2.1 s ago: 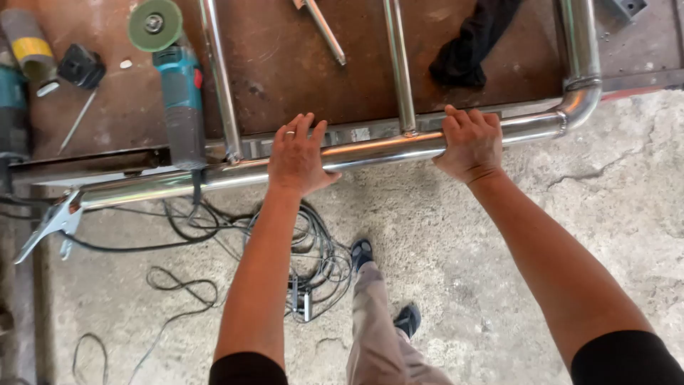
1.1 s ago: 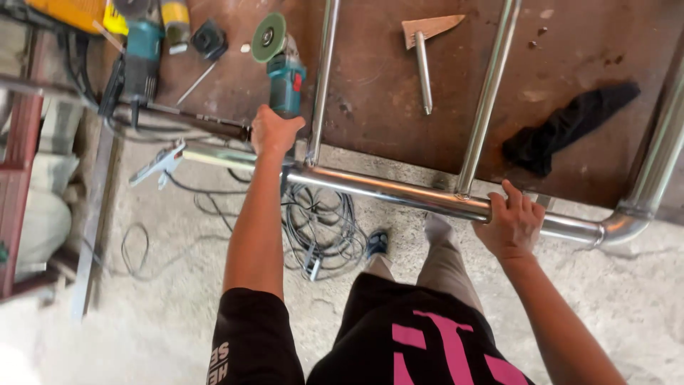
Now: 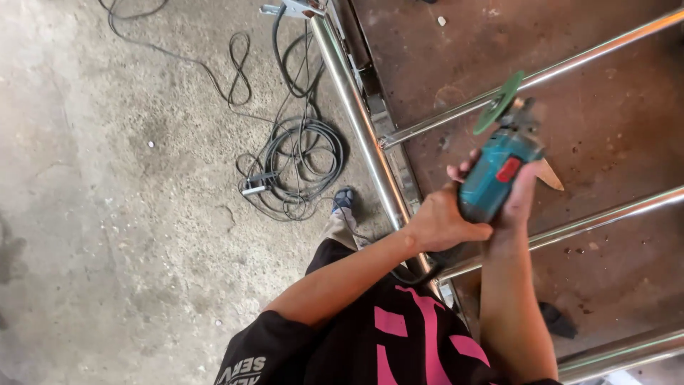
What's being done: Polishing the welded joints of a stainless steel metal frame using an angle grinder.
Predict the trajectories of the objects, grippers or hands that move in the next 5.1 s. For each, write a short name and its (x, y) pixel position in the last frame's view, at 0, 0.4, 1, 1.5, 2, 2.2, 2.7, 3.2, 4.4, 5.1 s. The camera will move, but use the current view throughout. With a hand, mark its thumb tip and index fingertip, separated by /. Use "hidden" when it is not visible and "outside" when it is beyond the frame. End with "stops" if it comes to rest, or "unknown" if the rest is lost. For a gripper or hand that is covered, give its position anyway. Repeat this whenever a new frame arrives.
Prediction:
teal angle grinder with green disc: (499, 169) (502, 159) (472, 161) (478, 166) (445, 164) (431, 168) (425, 170) stops
left hand: (492, 232)/(467, 193) (460, 186)/(461, 199) (476, 235)/(441, 215) (480, 240)/(448, 217) (421, 166)/(436, 180) (410, 163)/(419, 189) (408, 166)/(419, 181) stops
right hand: (550, 162)/(480, 144) (490, 151)/(487, 147) (461, 153)/(465, 157) (499, 150)/(460, 157) (424, 181)/(447, 164) (410, 183)/(439, 166) (405, 181)/(432, 169) (406, 175)/(435, 170) stops

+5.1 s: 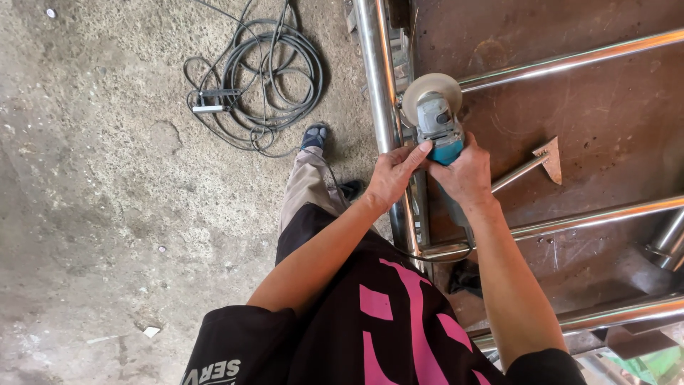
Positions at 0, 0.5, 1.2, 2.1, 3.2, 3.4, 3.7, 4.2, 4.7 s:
left hand: (431, 144)/(431, 161) (426, 143)/(427, 153) (424, 146)/(429, 156) (423, 152)/(428, 156) (420, 155)/(425, 156) (424, 151)/(428, 157) (420, 146)/(424, 156) stops
right hand: (418, 146)/(451, 145) (421, 159)/(458, 146) stops

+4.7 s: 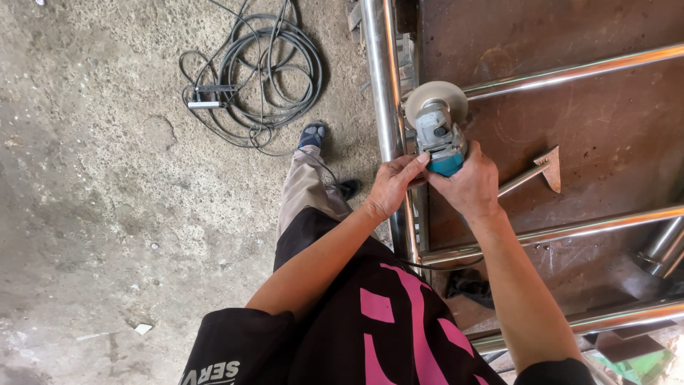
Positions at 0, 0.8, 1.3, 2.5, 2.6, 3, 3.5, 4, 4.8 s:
teal angle grinder with green disc: (442, 152) (446, 144) (503, 184) outside outside outside (465, 317) (453, 305) (451, 306)
left hand: (428, 155)/(430, 167) (420, 151)/(426, 160) (408, 115)/(403, 87) (420, 271)/(428, 255) (416, 276)/(411, 264) (443, 372)/(438, 358) (457, 344)/(452, 326) (444, 329)/(443, 307) (443, 337)/(442, 311)
right hand: (423, 173)/(461, 155) (418, 157)/(453, 147) (472, 174)/(485, 173) outside outside outside/(503, 384) (454, 326)/(482, 309) (451, 317)/(470, 298) (447, 313)/(469, 295)

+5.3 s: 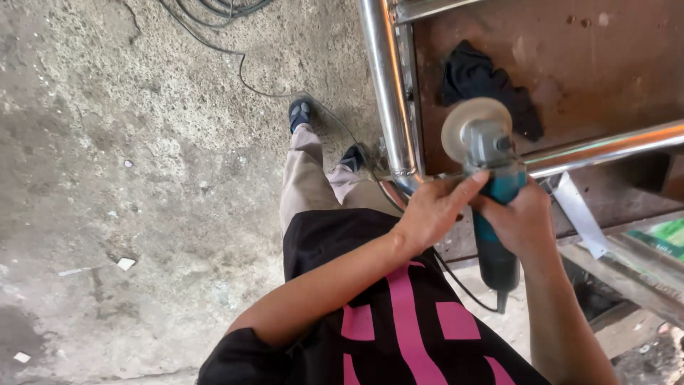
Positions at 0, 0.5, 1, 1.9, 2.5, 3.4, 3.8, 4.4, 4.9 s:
teal angle grinder with green disc: (498, 187) (484, 253) (481, 222) (470, 215) (467, 220) (470, 226) (466, 233) (463, 237) (462, 237)
left hand: (481, 175)/(480, 203) (487, 239)/(464, 257) (480, 218)/(468, 224) (461, 201)/(459, 213) (464, 212)/(455, 219) (467, 223)/(454, 223) (467, 232)/(455, 228) (467, 240)/(451, 231) (464, 241)/(449, 231)
right hand: (464, 195)/(490, 190) (455, 245)/(476, 258) (454, 221)/(473, 233) (444, 208)/(472, 222) (443, 212)/(468, 222) (445, 217)/(461, 227) (442, 221)/(459, 229) (439, 226)/(456, 233) (437, 227)/(456, 232)

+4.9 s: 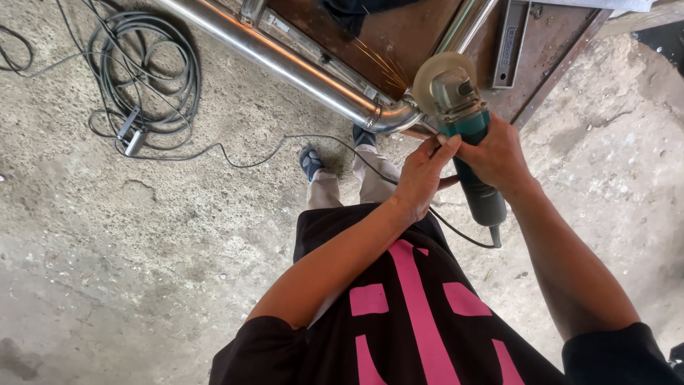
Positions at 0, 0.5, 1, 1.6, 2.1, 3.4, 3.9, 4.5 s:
teal angle grinder with green disc: (468, 130) (469, 133) (469, 139) (465, 139) (465, 140) (473, 209) (422, 231) (396, 218)
stainless steel tube frame: (278, 60) (278, 60) (278, 60) (278, 60) (278, 60) outside outside outside
left hand: (462, 136)/(453, 135) (468, 139)/(452, 136) (471, 144)/(452, 138) (470, 146)/(447, 138) (470, 148)/(444, 138) (320, 118)/(333, 107) (357, 173)/(386, 127) (407, 199)/(393, 224)
right hand: (442, 140)/(464, 129) (439, 141)/(462, 134) (440, 146)/(461, 138) (437, 145)/(456, 138) (436, 145)/(456, 139) (451, 202)/(454, 211) (401, 211)/(405, 225) (371, 210)/(380, 221)

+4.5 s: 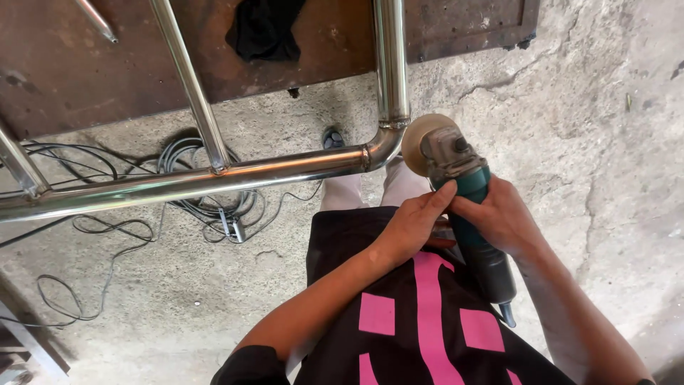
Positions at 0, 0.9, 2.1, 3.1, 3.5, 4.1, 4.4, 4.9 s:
left hand: (463, 186)/(468, 200) (454, 177)/(461, 205) (464, 176)/(461, 209) (467, 172)/(466, 200) (468, 177)/(462, 204) (470, 180)/(466, 203) (478, 182)/(465, 210) (477, 178)/(462, 211)
right hand: (438, 201)/(455, 198) (432, 201)/(450, 200) (438, 200)/(445, 196) (440, 196)/(450, 189) (445, 195)/(450, 194) (445, 193)/(450, 198) (451, 193)/(456, 202) (450, 186)/(454, 196)

